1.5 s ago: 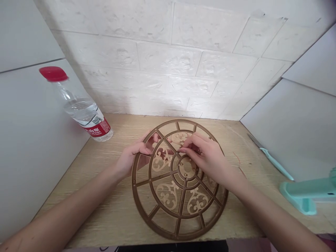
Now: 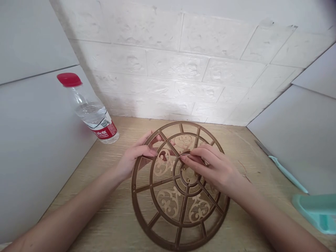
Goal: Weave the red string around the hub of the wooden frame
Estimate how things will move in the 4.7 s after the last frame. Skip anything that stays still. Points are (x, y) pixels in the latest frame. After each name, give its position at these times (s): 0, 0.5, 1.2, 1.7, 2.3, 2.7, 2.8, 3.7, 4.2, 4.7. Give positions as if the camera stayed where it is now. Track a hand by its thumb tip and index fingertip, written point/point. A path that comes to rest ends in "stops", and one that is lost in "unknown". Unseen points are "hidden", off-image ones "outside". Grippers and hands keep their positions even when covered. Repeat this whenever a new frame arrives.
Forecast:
thin red string: (239, 168) (239, 170) (218, 166) (209, 170) (236, 175) (190, 157) stops
left hand: (159, 152)/(162, 138) (170, 154)/(169, 146) (171, 152)/(165, 147) (174, 160)/(162, 135) (173, 160)/(161, 136) (174, 161)/(161, 135) (175, 161)/(162, 135) (175, 161)/(162, 135) (176, 162)/(162, 135) (174, 159)/(162, 134)
right hand: (195, 165)/(185, 159) (199, 160)/(183, 161) (214, 132)/(215, 127) (204, 138)/(202, 135) (186, 166)/(184, 165) (199, 160)/(190, 159) (198, 159)/(193, 160) (193, 155)/(187, 158) (195, 155)/(191, 158) (196, 156)/(191, 158)

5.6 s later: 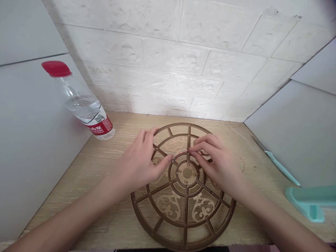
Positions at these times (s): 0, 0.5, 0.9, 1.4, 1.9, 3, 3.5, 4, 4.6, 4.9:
round wooden lattice frame: (187, 173) (188, 173) (188, 176) (181, 164) (177, 159) (172, 182) (172, 182) (173, 182) (169, 176) (165, 164)
thin red string: (189, 150) (189, 151) (192, 155) (201, 144) (202, 142) (182, 155) (182, 161) (182, 162) (192, 157) (187, 143)
left hand: (172, 154)/(160, 129) (172, 155)/(160, 129) (173, 157)/(162, 131) (171, 153)/(150, 128) (167, 146)/(147, 126) (171, 154)/(159, 133) (172, 154)/(159, 133) (172, 155)/(158, 133) (167, 151)/(153, 133) (161, 142)/(142, 128)
right hand: (196, 153)/(190, 153) (196, 153)/(191, 153) (189, 164)/(181, 159) (206, 140)/(209, 129) (205, 133)/(199, 133) (187, 158)/(184, 157) (185, 163)/(186, 165) (185, 164)/(191, 167) (196, 153)/(195, 149) (192, 148)/(188, 143)

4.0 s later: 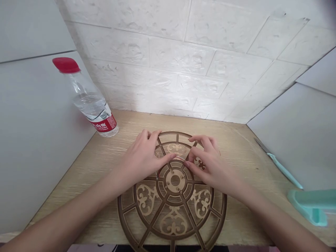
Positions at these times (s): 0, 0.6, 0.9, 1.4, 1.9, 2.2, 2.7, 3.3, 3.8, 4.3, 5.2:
round wooden lattice frame: (175, 180) (171, 174) (168, 162) (169, 167) (165, 176) (166, 176) (167, 176) (167, 176) (166, 176) (161, 162) (172, 181)
thin red string: (185, 160) (195, 156) (190, 143) (189, 139) (184, 147) (185, 149) (184, 157) (181, 166) (179, 163) (182, 153) (183, 159)
left hand: (175, 154)/(162, 131) (170, 149)/(156, 131) (164, 140)/(145, 126) (170, 147)/(151, 124) (173, 152)/(155, 128) (173, 151)/(155, 128) (174, 152)/(156, 129) (174, 151)/(156, 128) (173, 151)/(155, 128) (165, 139)/(143, 123) (179, 161)/(171, 131)
right hand: (188, 163)/(194, 166) (199, 152)/(199, 149) (195, 148)/(190, 143) (198, 141)/(191, 139) (192, 154)/(185, 149) (191, 154)/(186, 148) (189, 161)/(185, 160) (186, 168)/(188, 172) (183, 166)/(187, 161) (195, 148)/(192, 143) (195, 139)/(189, 136)

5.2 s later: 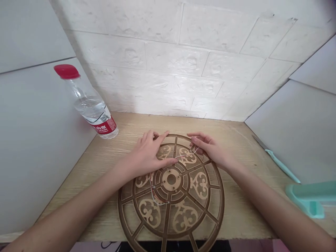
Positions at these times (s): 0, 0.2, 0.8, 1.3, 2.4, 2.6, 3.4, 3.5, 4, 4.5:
round wooden lattice frame: (171, 179) (170, 169) (175, 167) (176, 167) (173, 164) (174, 165) (169, 158) (169, 158) (165, 154) (173, 171)
thin red string: (181, 157) (176, 148) (161, 181) (162, 183) (161, 180) (162, 182) (160, 176) (160, 176) (159, 171) (161, 187)
left hand: (177, 160)/(169, 131) (171, 151)/(160, 126) (173, 149)/(157, 128) (173, 149)/(156, 130) (171, 146)/(152, 127) (171, 147)/(153, 127) (167, 140)/(146, 125) (167, 140)/(146, 125) (161, 137)/(140, 126) (169, 147)/(158, 130)
right hand: (193, 138)/(187, 136) (198, 135)/(197, 126) (189, 146)/(183, 139) (193, 147)/(186, 145) (188, 152)/(186, 154) (186, 153)/(185, 155) (193, 148)/(187, 140) (195, 148)/(187, 141) (196, 140)/(194, 136) (196, 137)/(189, 133)

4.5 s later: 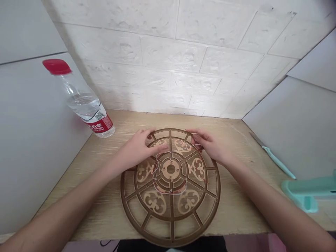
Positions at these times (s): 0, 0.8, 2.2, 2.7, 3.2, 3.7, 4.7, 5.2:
round wooden lattice frame: (171, 169) (169, 170) (168, 169) (166, 163) (172, 168) (169, 178) (165, 165) (180, 138)
thin red string: (159, 185) (158, 190) (161, 191) (162, 184) (168, 190) (166, 202) (163, 186) (178, 150)
left hand: (167, 146)/(155, 128) (167, 144)/(157, 129) (165, 139)/(154, 129) (163, 139)/(147, 126) (167, 148)/(155, 129) (173, 157)/(164, 130) (166, 144)/(158, 129) (158, 131)/(153, 124)
right hand: (193, 135)/(187, 131) (194, 147)/(186, 149) (185, 158)/(183, 161) (192, 146)/(190, 133) (191, 144)/(187, 130) (186, 144)/(182, 136) (191, 137)/(185, 135) (207, 121)/(202, 121)

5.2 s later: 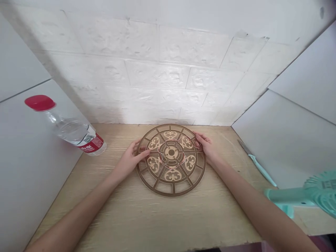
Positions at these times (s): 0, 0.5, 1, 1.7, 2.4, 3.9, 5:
round wooden lattice frame: (171, 153) (169, 153) (170, 155) (173, 161) stops
thin red string: (169, 165) (167, 167) (168, 169) (171, 172) (180, 160) (190, 167) (197, 159)
left hand: (149, 149)/(145, 139) (147, 141)/(144, 145) (147, 142)/(146, 146) (150, 144)/(150, 149) stops
right hand: (196, 135)/(193, 133) (185, 145)/(184, 141) (176, 146)/(175, 146) (176, 137)/(176, 142) (180, 139)/(181, 141) (195, 159)/(195, 166) (188, 136)/(184, 134)

